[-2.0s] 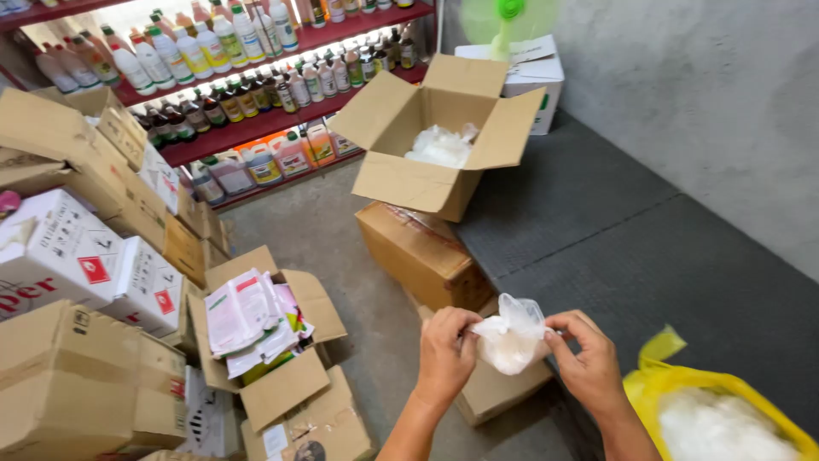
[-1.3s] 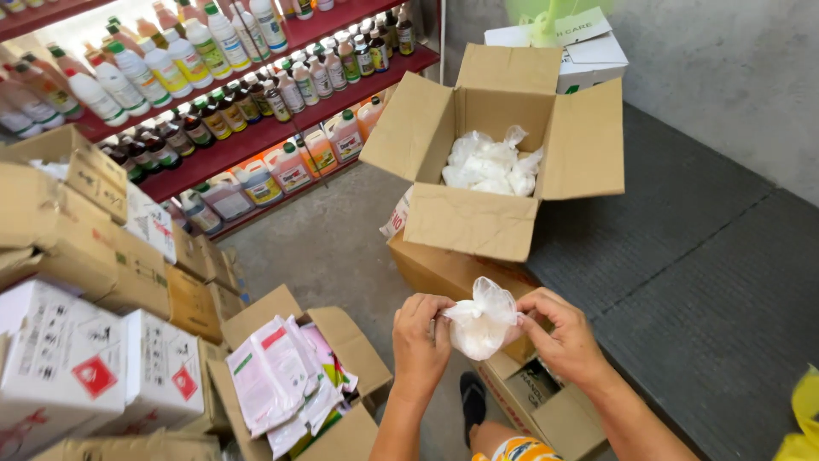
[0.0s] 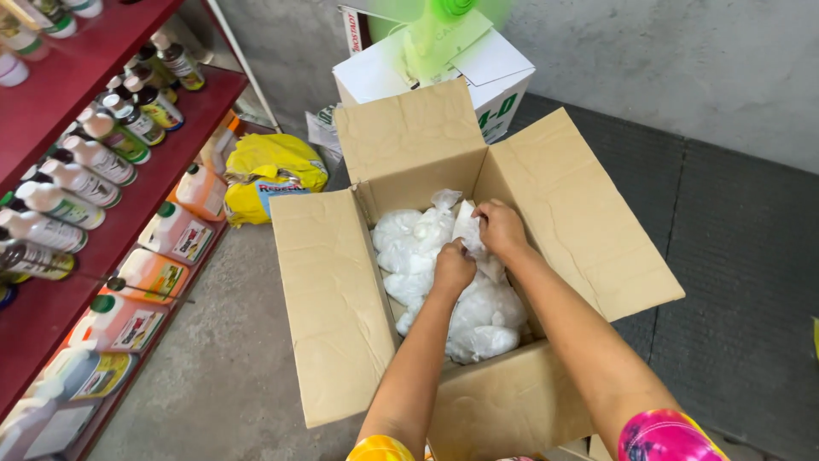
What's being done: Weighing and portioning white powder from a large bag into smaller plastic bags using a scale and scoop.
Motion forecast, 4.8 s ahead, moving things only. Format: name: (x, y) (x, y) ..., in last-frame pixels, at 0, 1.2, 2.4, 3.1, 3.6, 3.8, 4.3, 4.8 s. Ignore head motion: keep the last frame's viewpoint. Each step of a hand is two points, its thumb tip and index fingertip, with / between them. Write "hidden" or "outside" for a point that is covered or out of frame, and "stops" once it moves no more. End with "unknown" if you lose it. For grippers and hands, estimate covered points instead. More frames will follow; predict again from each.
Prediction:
left hand: (469, 258)/(466, 249) outside outside outside outside outside outside outside
right hand: (483, 218)/(476, 214) outside outside outside outside outside outside outside

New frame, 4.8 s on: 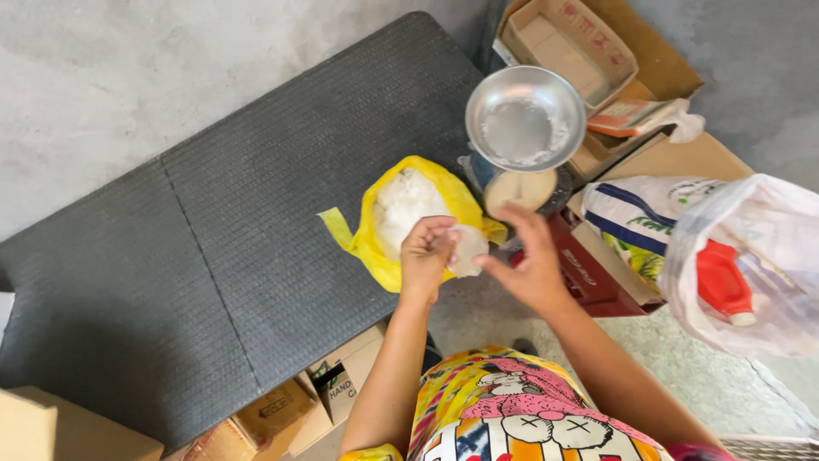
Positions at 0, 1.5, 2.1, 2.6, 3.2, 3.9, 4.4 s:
open clear plastic bag: (466, 250) (569, 139) (526, 130) (526, 130) (520, 155) stops
large white printed sack: (729, 256) (729, 256) (729, 256) (729, 256) (729, 256) (738, 270) (775, 295)
red plastic scoop: (723, 279) (723, 279) (723, 279) (723, 279) (723, 279) (723, 279) (689, 285)
left hand: (454, 235)/(452, 223) (536, 113)/(540, 87) (501, 123)/(515, 103) (529, 143)/(528, 115) (716, 230)/(724, 203) (688, 248)/(670, 249) (715, 255)/(706, 253)
right hand: (484, 253)/(512, 208) (626, 147)/(628, 105) (551, 140)/(556, 96) (556, 153)/(548, 113) (729, 276)/(745, 249) outside (750, 294)/(769, 285)

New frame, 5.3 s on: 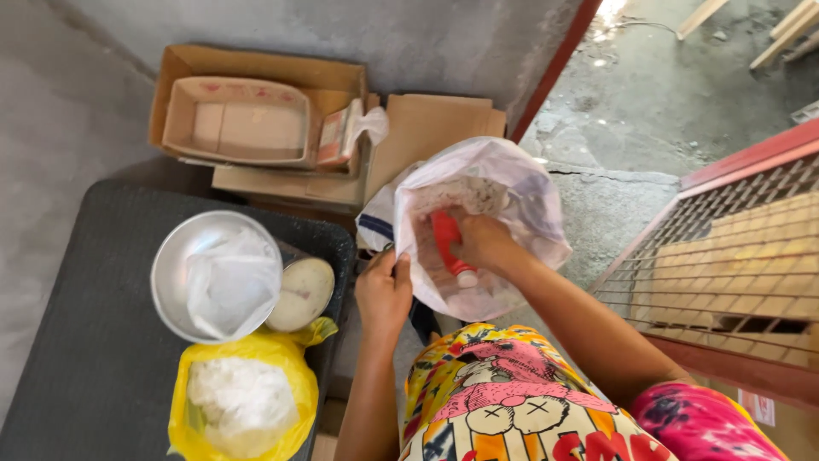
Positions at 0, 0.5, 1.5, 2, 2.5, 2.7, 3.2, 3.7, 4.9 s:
open clear plastic bag: (232, 282) (232, 282) (232, 282) (232, 282) (232, 282) (232, 282) (187, 275) (192, 278) (213, 287)
large white printed sack: (476, 228) (463, 229) (464, 231) (466, 233) (457, 217) stops
red plastic scoop: (449, 242) (468, 240) (441, 245) (443, 244) (482, 242) (452, 248) (238, 282) (183, 272) (511, 247)
left hand: (405, 256)/(403, 253) (388, 261)/(385, 261) (387, 261)/(386, 257) (398, 266)/(385, 251) (365, 298)/(353, 287) (283, 337)/(264, 325) (174, 339)/(158, 313) (168, 334)/(144, 306) (420, 280)/(381, 259)
right hand: (454, 248)/(454, 212) (484, 237)/(484, 231) (452, 254)/(455, 240) (461, 257)/(463, 242) (518, 267)/(522, 247) (489, 275)/(489, 254) (243, 301)/(232, 281) (171, 305)/(172, 297) (533, 271)/(544, 249)

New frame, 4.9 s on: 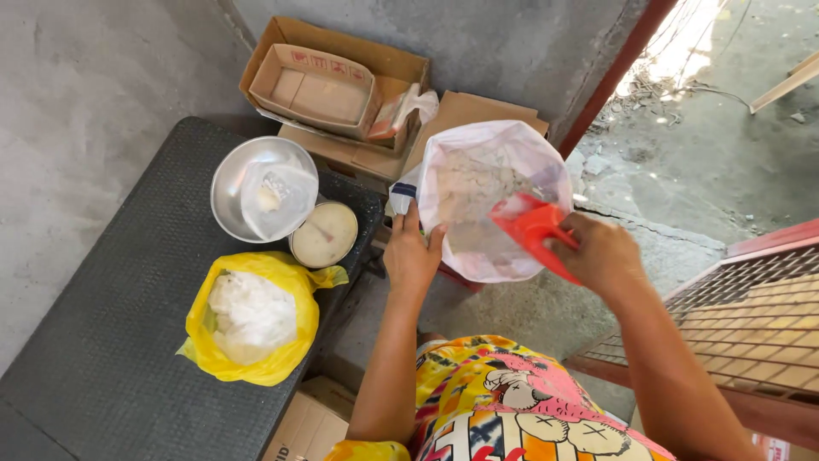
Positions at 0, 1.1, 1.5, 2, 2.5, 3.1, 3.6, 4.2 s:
open clear plastic bag: (276, 200) (276, 200) (276, 200) (276, 200) (276, 200) (276, 200) (247, 185) (242, 187)
large white printed sack: (489, 201) (494, 209) (498, 215) (498, 215) (496, 205) (494, 181) stops
red plastic scoop: (535, 229) (480, 213) (479, 226) (463, 217) (491, 231) (444, 242) (289, 203) (244, 175)
left hand: (443, 227)/(413, 201) (423, 233)/(415, 206) (430, 234)/(422, 207) (427, 232)/(419, 204) (432, 238)/(419, 214) (366, 254)/(355, 236) (255, 233)/(233, 208) (215, 221)/(208, 191)
right hand: (548, 242)/(565, 227) (489, 221)/(499, 210) (489, 240)/(500, 228) (475, 227)/(481, 214) (516, 245)/(524, 232) (477, 253)/(483, 232) (312, 203)/(315, 183) (267, 170)/(260, 163)

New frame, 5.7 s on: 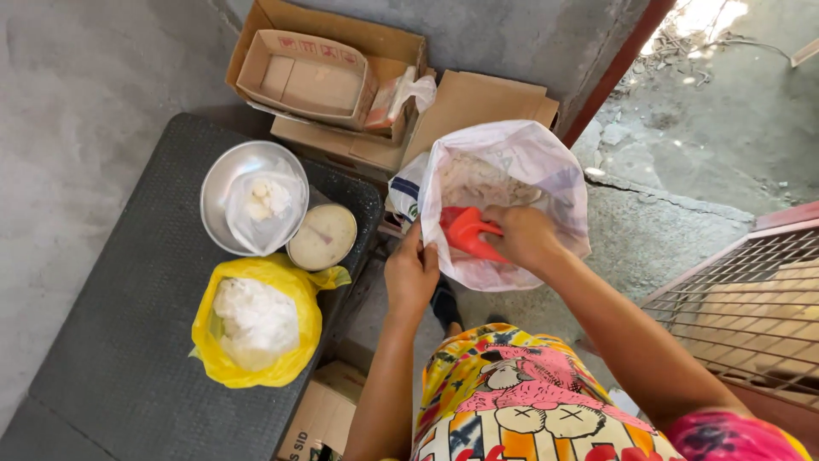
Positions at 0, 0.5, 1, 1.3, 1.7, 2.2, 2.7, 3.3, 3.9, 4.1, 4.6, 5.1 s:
open clear plastic bag: (265, 205) (265, 205) (265, 205) (265, 205) (265, 205) (265, 205) (265, 205) (265, 205) (242, 198) (243, 201) (260, 210) (260, 210)
large white printed sack: (499, 205) (494, 207) (491, 204) (491, 212) (493, 211) (490, 209) (486, 184) stops
red plastic scoop: (468, 232) (452, 223) (461, 209) (476, 236) (465, 219) (472, 215) (491, 241) (372, 240) (235, 213) (220, 207) (303, 206) (528, 219)
left hand: (431, 245)/(422, 216) (418, 243)/(409, 212) (417, 241)/(406, 210) (420, 247)/(409, 217) (424, 247)/(414, 217) (428, 245)/(412, 214) (423, 265)/(407, 243) (302, 275)/(287, 258) (214, 238)/(199, 212) (209, 237)/(194, 209) (229, 230)/(208, 208) (424, 225)/(402, 203)
right hand: (486, 237)/(487, 217) (469, 228)/(465, 223) (475, 219)/(479, 207) (491, 245)/(498, 237) (472, 231)/(483, 222) (492, 230)/(499, 222) (521, 260)/(533, 244) (403, 247)/(409, 228) (257, 209)/(247, 193) (238, 205)/(237, 201) (332, 216)/(340, 202) (561, 231)/(578, 212)

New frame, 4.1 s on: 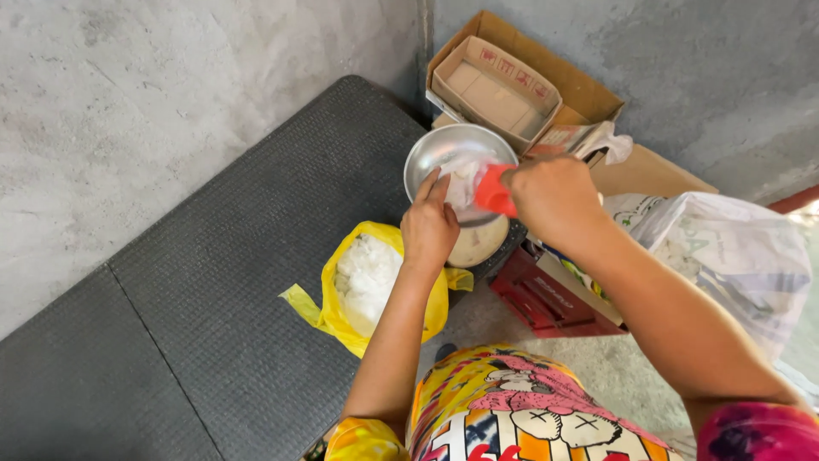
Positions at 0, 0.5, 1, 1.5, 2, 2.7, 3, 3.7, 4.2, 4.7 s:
large white printed sack: (710, 266) (710, 266) (710, 266) (741, 314) (732, 312) (737, 313) (725, 311) (713, 285) stops
red plastic scoop: (494, 190) (585, 229) (803, 350) (667, 296) (702, 309) (649, 301) (671, 303) (741, 341) (645, 292) (509, 203)
left hand: (443, 207)/(446, 176) (508, 217)/(510, 188) (666, 299)/(646, 266) (661, 306)/(661, 277) (655, 304)/(650, 272) (665, 309)/(663, 277) (659, 307)/(653, 273) (644, 316)/(640, 292) (504, 251)/(495, 220) (448, 213)/(456, 187)
right hand: (516, 196)/(515, 192) (620, 253)/(630, 243) outside (681, 314)/(685, 304) (716, 328)/(722, 324) (659, 317)/(667, 311) (684, 323)/(692, 317) (782, 373)/(786, 359) (682, 311)/(688, 298) (534, 216)/(535, 203)

